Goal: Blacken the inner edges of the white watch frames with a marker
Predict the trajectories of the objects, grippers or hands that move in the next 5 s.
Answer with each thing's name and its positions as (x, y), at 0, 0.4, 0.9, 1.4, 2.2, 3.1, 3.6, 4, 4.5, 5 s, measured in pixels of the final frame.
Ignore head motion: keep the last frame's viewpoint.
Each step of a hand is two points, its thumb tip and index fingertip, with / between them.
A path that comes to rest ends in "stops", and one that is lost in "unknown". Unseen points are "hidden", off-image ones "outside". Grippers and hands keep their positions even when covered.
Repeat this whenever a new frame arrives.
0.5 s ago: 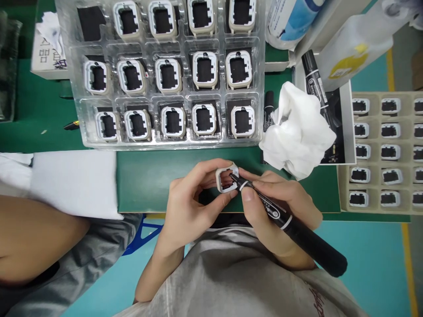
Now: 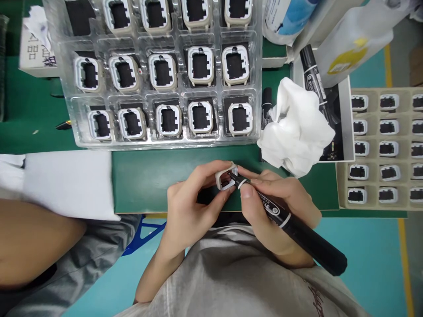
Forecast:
left hand: (231, 185)/(232, 166) (232, 185)/(232, 166) (230, 184)/(232, 166) (229, 184)/(232, 168) (228, 185)/(233, 168) (237, 191)/(230, 166) (232, 187)/(235, 167) stops

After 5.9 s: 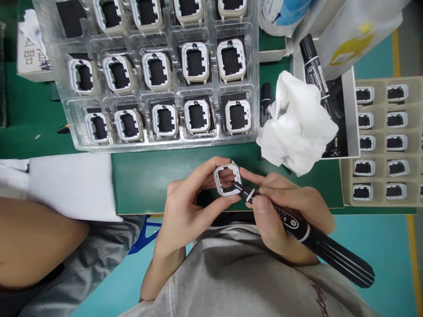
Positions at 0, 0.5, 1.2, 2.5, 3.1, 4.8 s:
black marker pen: (305, 233) (306, 242) (303, 236) (318, 249) (322, 245) (297, 216)
white watch frame: (227, 179) (227, 178) (227, 179) (229, 178) (144, 122) hidden
white watch frame: (110, 14) (110, 14) (110, 14) (110, 14) (110, 14) outside
left hand: (242, 196)/(230, 163) (236, 193)/(232, 153) (241, 197)/(230, 159) (244, 194)/(235, 156) (175, 144)/(142, 90) (127, 19)/(120, 29)
right hand: (244, 198)/(245, 216) (248, 205)/(251, 216) (243, 201)/(247, 212) (264, 208)/(267, 214) (272, 207)/(277, 208) (261, 190)/(265, 194)

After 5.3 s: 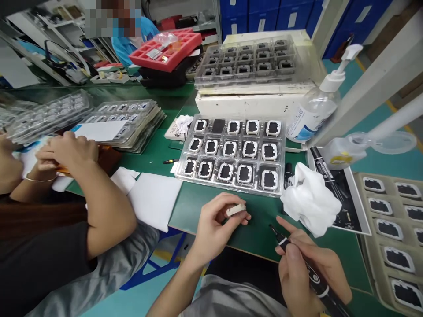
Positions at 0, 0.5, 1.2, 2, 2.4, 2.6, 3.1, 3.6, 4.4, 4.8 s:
black marker pen: (314, 278) (311, 275) (306, 269) (304, 268) (303, 269) (303, 269) (304, 269) (304, 269) (304, 269) (308, 272)
white watch frame: (235, 210) (247, 212) (256, 220) stops
left hand: (248, 210)/(241, 198) (258, 229)/(250, 203) (258, 231)/(260, 213) (256, 230)/(262, 214) (256, 230)/(263, 215) (256, 230)/(262, 215) (256, 231)/(262, 215) (256, 229)/(261, 215) (256, 230)/(262, 217) (258, 235)/(262, 215)

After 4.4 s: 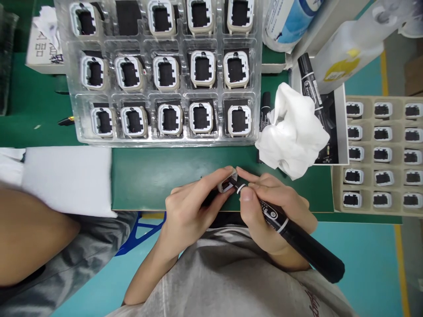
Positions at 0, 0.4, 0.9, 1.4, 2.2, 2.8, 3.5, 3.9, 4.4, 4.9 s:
left hand: (230, 187)/(236, 172) (233, 191)/(234, 171) (238, 195)/(230, 167) (231, 186)/(237, 171) (228, 185)/(239, 171) (229, 187)/(240, 173) (231, 190)/(234, 170) (240, 199)/(233, 164) (233, 191)/(235, 167) (232, 190)/(235, 168)
right hand: (242, 186)/(241, 202) (241, 190)/(241, 208) (241, 189)/(244, 209) (244, 187)/(242, 199) (244, 184)/(242, 198) (242, 185)/(242, 202) (242, 191)/(245, 208) (237, 193)/(239, 213) (242, 187)/(243, 201) (243, 186)/(242, 201)

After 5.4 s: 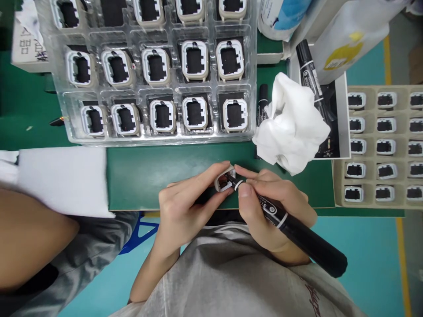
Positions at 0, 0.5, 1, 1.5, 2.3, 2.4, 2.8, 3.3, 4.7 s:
black marker pen: (289, 225) (289, 224) (287, 223) (287, 223) (292, 227) (294, 228) (288, 229) (283, 242) (275, 231)
left hand: (229, 187)/(231, 166) (228, 185)/(232, 166) (226, 185)/(232, 167) (226, 184)/(234, 168) (238, 201)/(225, 162) (238, 201)/(226, 161) (237, 208)/(222, 159) (230, 198)/(222, 150) (229, 190)/(226, 157)
right hand: (239, 181)/(238, 199) (239, 182)/(239, 196) (238, 182)/(238, 199) (238, 182)/(239, 200) (236, 193)/(239, 212) (235, 196)/(239, 212) (235, 204)/(239, 200) (233, 216)/(237, 213) (230, 192)/(229, 193)

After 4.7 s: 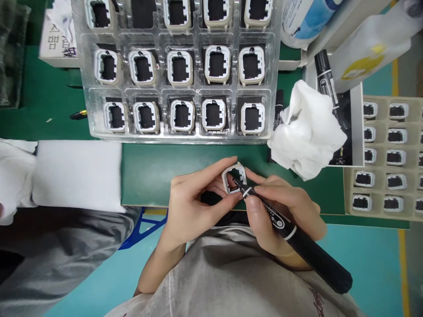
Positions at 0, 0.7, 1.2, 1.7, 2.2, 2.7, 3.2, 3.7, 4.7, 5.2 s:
black marker pen: (293, 234) (299, 234) (320, 211) (342, 212) (350, 212) (334, 185) (335, 186) (321, 184) (321, 224) (296, 235)
white watch frame: (234, 179) (234, 180) (223, 169) (203, 151) outside (142, 9) stops
white watch frame: (176, 11) (176, 11) (176, 11) (176, 11) (176, 11) (176, 11) (176, 11) (184, 13) (224, 173) (229, 176)
left hand: (241, 192)/(242, 159) (246, 194)/(243, 162) (239, 183)/(224, 149) (220, 164)/(202, 127) (162, 31)/outside (176, 43)/outside (191, 36)/(176, 7) (182, 42)/outside (241, 184)/(231, 157) (237, 185)/(239, 165)
right hand: (245, 194)/(248, 194) (251, 193)/(253, 194) (284, 187)/(286, 185) (311, 181)/(304, 183) (352, 190)/(310, 181) (392, 168)/(319, 178) (391, 169)/(328, 183) (358, 167)/(322, 182) (271, 204)/(279, 192) (245, 193)/(244, 196)

